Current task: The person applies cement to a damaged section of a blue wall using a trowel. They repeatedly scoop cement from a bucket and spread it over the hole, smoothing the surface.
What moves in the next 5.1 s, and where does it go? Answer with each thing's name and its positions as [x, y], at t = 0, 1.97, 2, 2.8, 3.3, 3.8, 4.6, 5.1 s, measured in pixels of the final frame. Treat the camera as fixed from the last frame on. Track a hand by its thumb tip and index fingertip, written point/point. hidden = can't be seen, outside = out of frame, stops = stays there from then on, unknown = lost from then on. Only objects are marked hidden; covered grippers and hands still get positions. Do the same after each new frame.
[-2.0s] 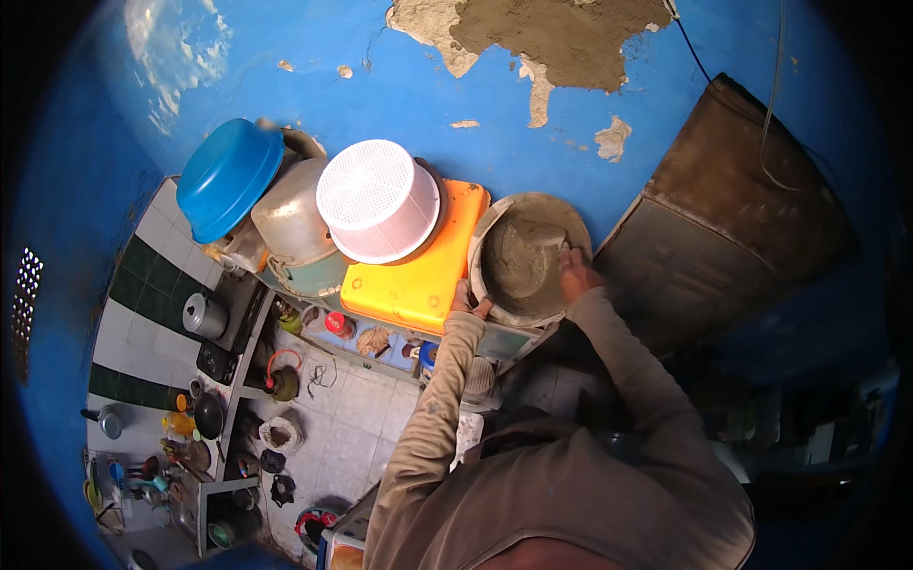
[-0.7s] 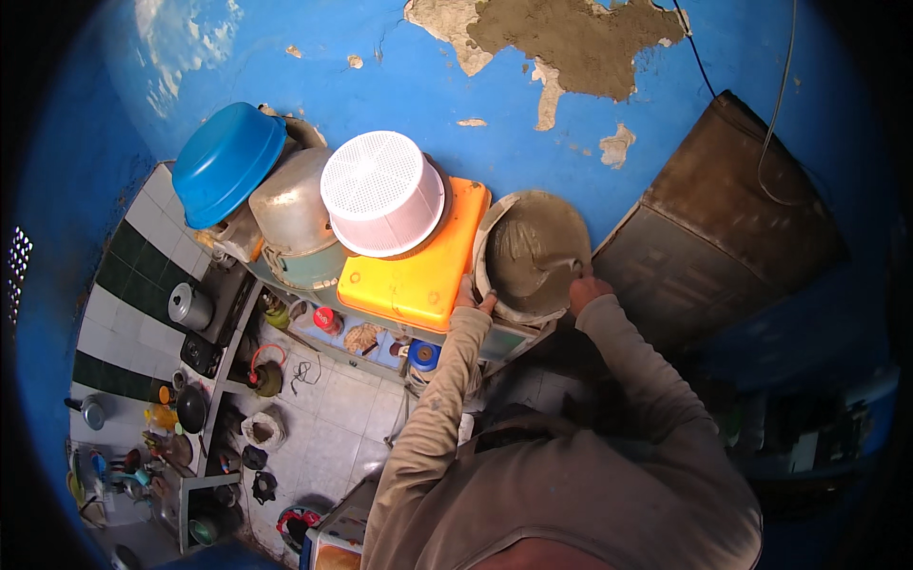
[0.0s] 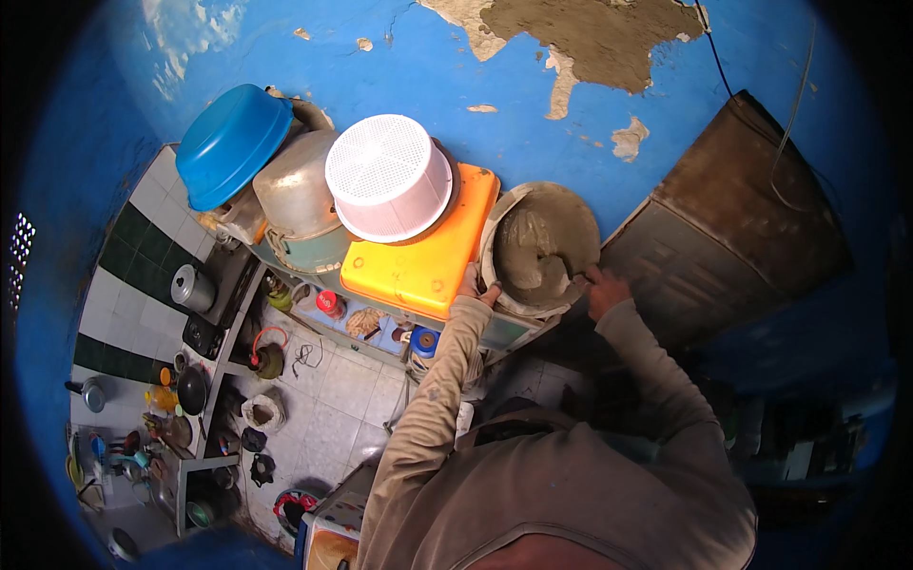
pointed metal trowel: [558, 282] [582, 259] [583, 257] [643, 44] [677, 85] [581, 246] [586, 56] [545, 27]
right hand: [592, 294]/[579, 278] [598, 284]/[602, 275] [601, 281]/[605, 272] [664, 67]/[663, 82] [692, 117]/[686, 130] [608, 273]/[612, 268] [584, 89]/[565, 96] [522, 48]/[514, 55]

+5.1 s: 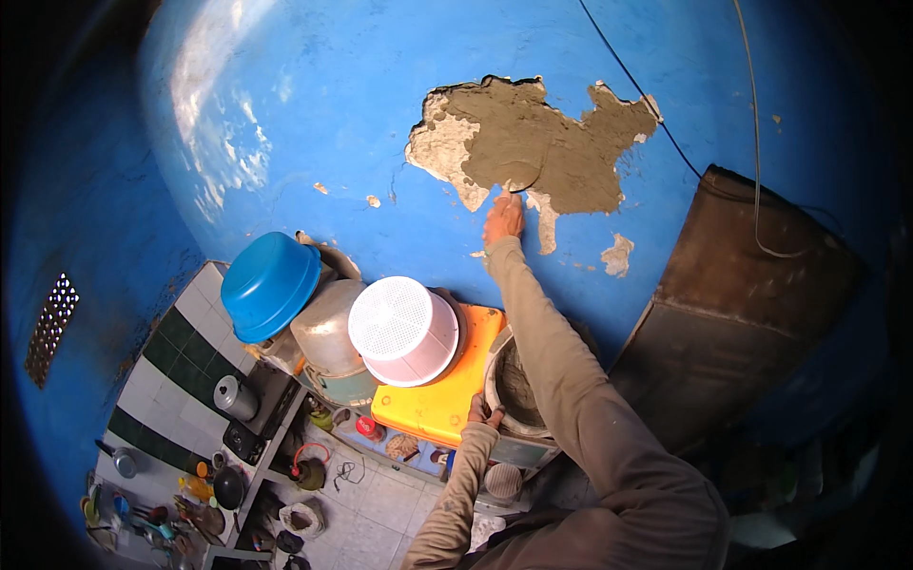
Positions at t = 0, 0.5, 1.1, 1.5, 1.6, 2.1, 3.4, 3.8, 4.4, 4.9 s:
pointed metal trowel: [519, 165] [534, 209] [613, 179] [595, 192] [593, 163] [591, 152] [565, 389] [546, 382] [580, 377] [581, 200]
right hand: [502, 192]/[498, 199] [534, 238]/[542, 241] [624, 205]/[631, 208] [606, 224]/[611, 228] [598, 203]/[606, 205] [600, 199]/[615, 181] [591, 399]/[583, 385] [567, 409]/[568, 397] [593, 403]/[598, 388] [609, 253]/[604, 237]

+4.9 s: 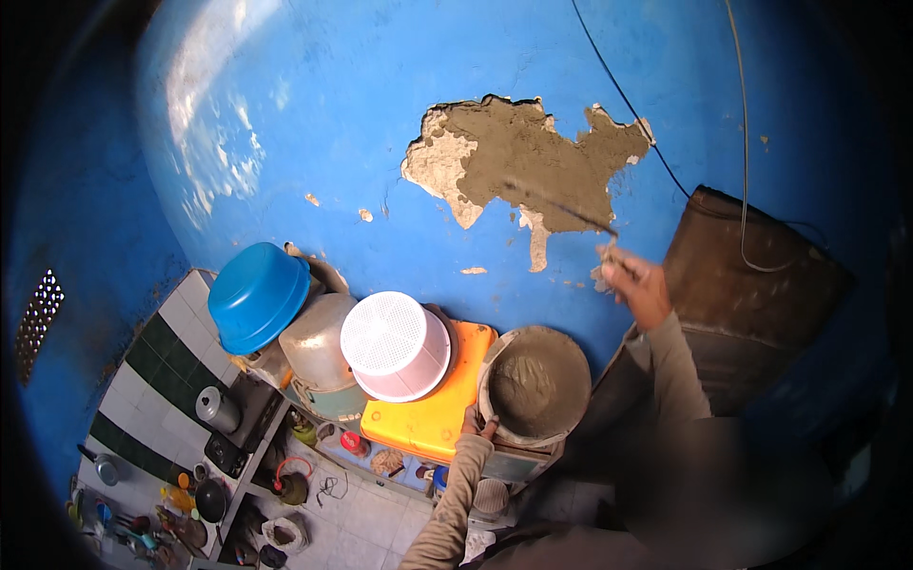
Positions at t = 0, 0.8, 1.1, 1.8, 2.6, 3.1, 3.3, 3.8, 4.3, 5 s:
pointed metal trowel: [582, 218] [603, 179] [593, 139] [578, 147] [595, 163] [615, 177] [587, 185] [602, 190] [547, 390] [547, 390]
left hand: [496, 417]/[488, 409] [497, 415]/[487, 400] [496, 413]/[486, 405] [499, 412]/[489, 402] [499, 408]/[489, 396] [502, 406]/[491, 395] [497, 402]/[487, 394] stops
right hand: [608, 270]/[602, 255] [626, 210]/[630, 214] [615, 160]/[625, 167] [606, 174]/[616, 185] [621, 188]/[624, 209] [633, 210]/[630, 231] [610, 211]/[610, 230] [620, 222]/[619, 240] [564, 291]/[562, 267] [526, 124]/[525, 94]

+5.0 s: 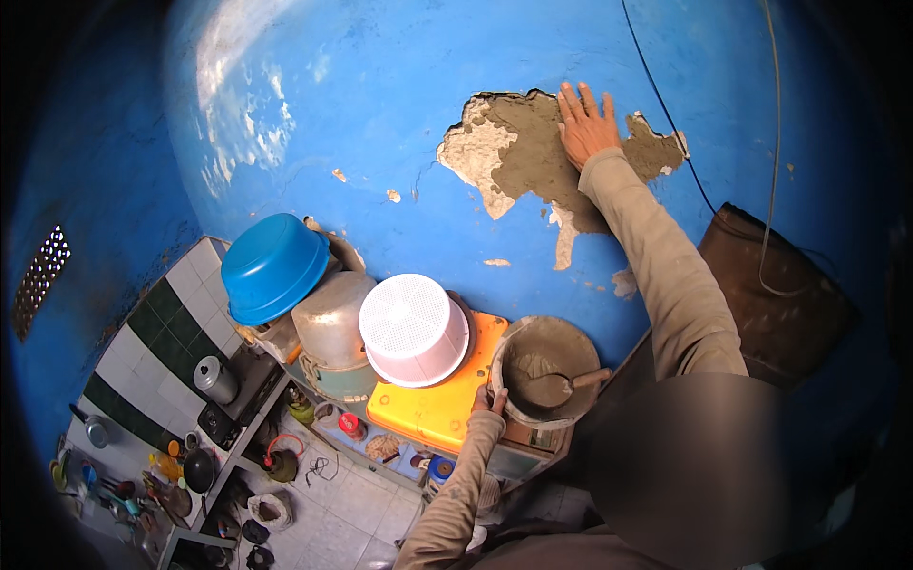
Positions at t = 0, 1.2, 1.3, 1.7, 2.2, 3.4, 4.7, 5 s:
pointed metal trowel: [556, 388] [556, 388] [556, 388] [556, 388] [556, 388] [556, 388] [567, 361] [567, 372]
flake of blue-painted plaster: hidden [554, 83] [553, 82] [552, 81] [596, 88] [598, 455] hidden hidden
left hand: [504, 393]/[496, 390] [507, 392]/[499, 384] [506, 393]/[499, 385] [506, 393]/[495, 385] [505, 392]/[497, 386] [511, 415]/[502, 407] stops
right hand: [563, 124]/[565, 95] [561, 92]/[552, 77] [559, 92]/[552, 80] [565, 94]/[556, 81] [609, 90]/[601, 81] [606, 449]/[604, 449] [599, 376]/[593, 366] [594, 389]/[593, 380]

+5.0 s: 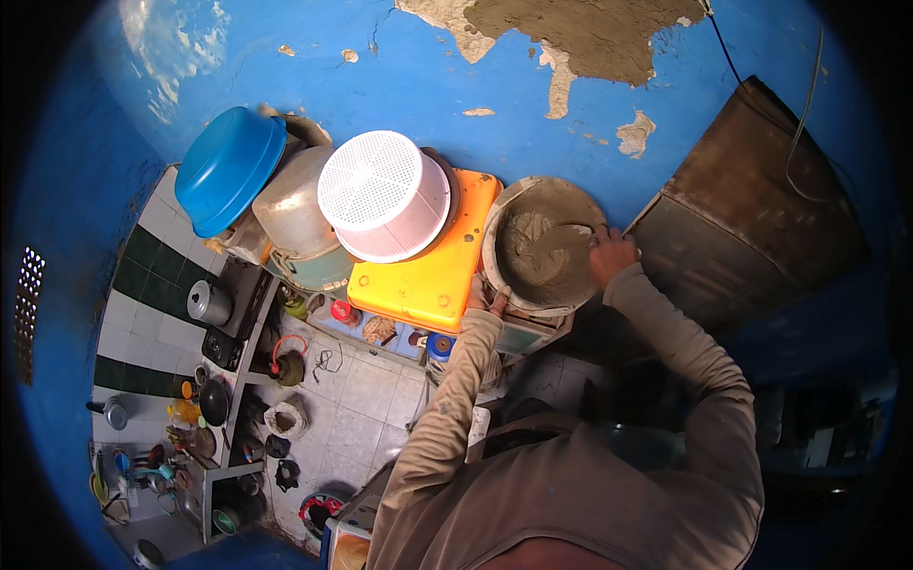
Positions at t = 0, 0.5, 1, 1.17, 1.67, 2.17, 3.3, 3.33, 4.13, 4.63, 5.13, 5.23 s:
pointed metal trowel: [568, 237] [552, 275] [564, 254] [573, 245] [603, 157] outside outside outside outside outside outside outside
right hand: [598, 258]/[597, 247] [581, 277]/[588, 277] [597, 272]/[594, 275] [605, 269]/[607, 266] [666, 184]/[661, 171] [664, 18]/[648, 31] outside outside outside outside unknown

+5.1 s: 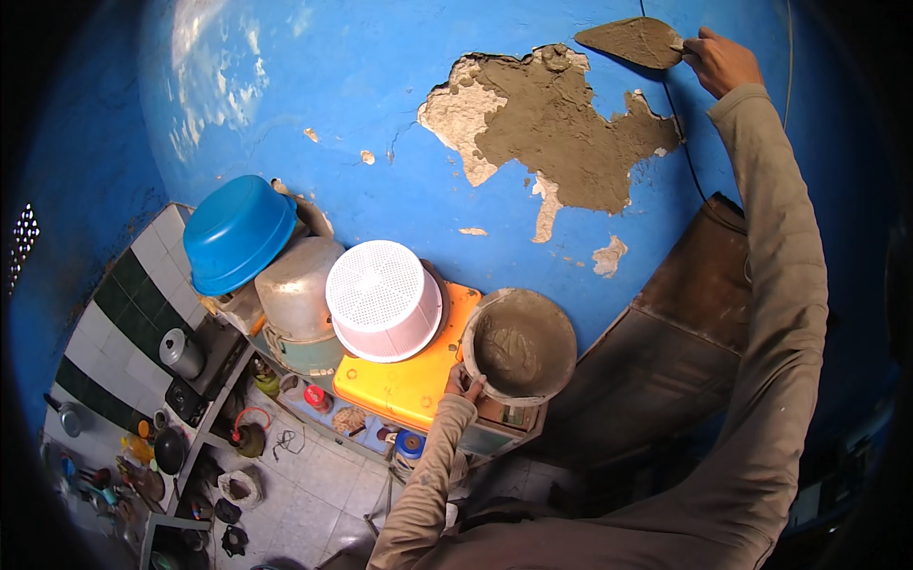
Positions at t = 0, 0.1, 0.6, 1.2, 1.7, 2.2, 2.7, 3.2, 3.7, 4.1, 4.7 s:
pointed metal trowel: [645, 43] [641, 44] [641, 29] [621, 51] [612, 63] [639, 68] [632, 63] [651, 60] [653, 35] [600, 59] [659, 77]
right hand: [689, 54]/[689, 47] [690, 56]/[690, 49] [684, 53]/[685, 43] [664, 61]/[672, 59] [664, 78]/[670, 73] [690, 80]/[696, 76] [680, 74]/[684, 68] [702, 76]/[707, 73] [704, 67]/[707, 54] [654, 71]/[660, 70] [699, 88]/[706, 88]

